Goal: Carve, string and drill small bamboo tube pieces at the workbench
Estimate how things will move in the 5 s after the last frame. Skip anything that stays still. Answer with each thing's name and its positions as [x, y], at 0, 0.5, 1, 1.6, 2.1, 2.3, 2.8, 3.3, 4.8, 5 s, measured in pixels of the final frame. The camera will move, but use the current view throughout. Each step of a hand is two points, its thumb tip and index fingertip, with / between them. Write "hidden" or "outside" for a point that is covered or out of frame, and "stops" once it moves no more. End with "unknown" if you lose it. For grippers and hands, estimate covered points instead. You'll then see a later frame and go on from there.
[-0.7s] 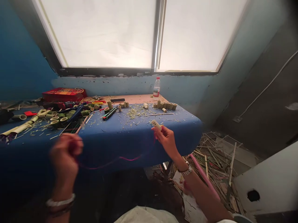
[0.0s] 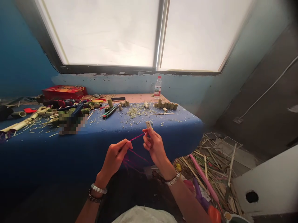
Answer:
pink string: [136, 139] [126, 132] [115, 155] [132, 159] [133, 160] [133, 161] [123, 152] [123, 150] [122, 157] [134, 151]
small pale bamboo tube: [149, 126] [157, 125] [143, 131] [132, 135] [132, 139] [124, 137] [124, 136] [120, 138] [114, 131] [135, 134]
left hand: [130, 142]/[131, 151] [104, 136]/[108, 143] [117, 138]/[116, 136] [129, 135]/[129, 140] [130, 138]/[129, 143] [123, 135]/[125, 141] [122, 135]/[126, 137] [119, 137]/[120, 142] [113, 129]/[115, 133] [133, 137]/[131, 137]
right hand: [149, 128]/[143, 132] [157, 127]/[151, 128] [139, 135]/[142, 143] [148, 136]/[141, 137] [141, 135]/[139, 139] [152, 134]/[150, 136] [126, 142]/[124, 143] [126, 152]/[125, 159] [177, 135]/[184, 131] [140, 139]/[144, 124]

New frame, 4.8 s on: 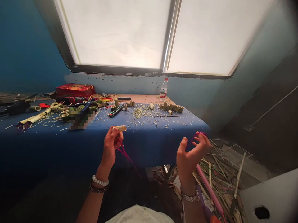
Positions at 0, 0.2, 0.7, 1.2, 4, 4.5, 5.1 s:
pink string: [127, 155] [139, 150] [118, 154] [116, 153] hidden hidden hidden
small pale bamboo tube: [120, 129] [139, 134] [108, 124] [116, 131] [123, 117] stops
strung bamboo tube figure: [36, 118] [36, 118] [36, 118] [36, 118] [23, 117] [35, 113] [37, 116]
left hand: [120, 127]/[121, 131] [138, 136]/[136, 136] [109, 126]/[106, 128] [118, 133]/[114, 133] [37, 116]/[27, 123] [44, 120]/[35, 122] [48, 123]/[39, 119]
right hand: [182, 138]/[190, 133] [145, 139]/[149, 125] [164, 123]/[165, 130] [117, 136]/[113, 130] unknown

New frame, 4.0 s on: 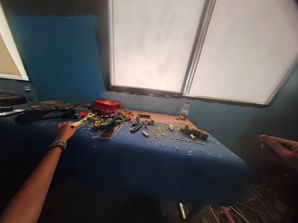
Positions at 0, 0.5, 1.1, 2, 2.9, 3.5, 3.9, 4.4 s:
pink string: hidden hidden hidden hidden [155, 162] [164, 150] [169, 159] hidden
left hand: [83, 122]/[76, 126] [84, 125]/[79, 125] [86, 128]/[81, 123] [56, 130]/[57, 129] [136, 150]/[131, 163] [115, 150]/[110, 155] [86, 152]/[86, 156] [93, 146]/[93, 141]

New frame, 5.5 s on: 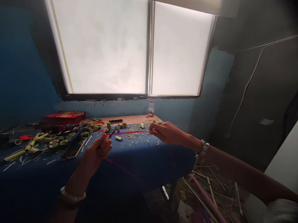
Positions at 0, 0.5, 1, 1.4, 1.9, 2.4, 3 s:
pink string: [126, 133] [128, 139] [99, 142] [110, 148] [109, 148] [105, 150] [97, 159]
left hand: [109, 133]/[101, 147] [80, 134]/[75, 149] [91, 137]/[91, 143] [103, 141]/[98, 149] [104, 143]/[98, 152] [96, 145]/[93, 151] [78, 136]/[77, 143]
right hand: [150, 132]/[151, 133] [202, 134]/[207, 145] unknown

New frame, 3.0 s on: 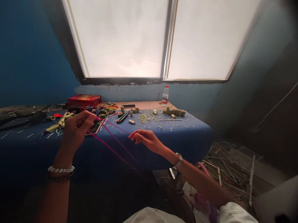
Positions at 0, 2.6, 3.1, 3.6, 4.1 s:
pink string: [113, 138] hidden [202, 107] [178, 98] [142, 89]

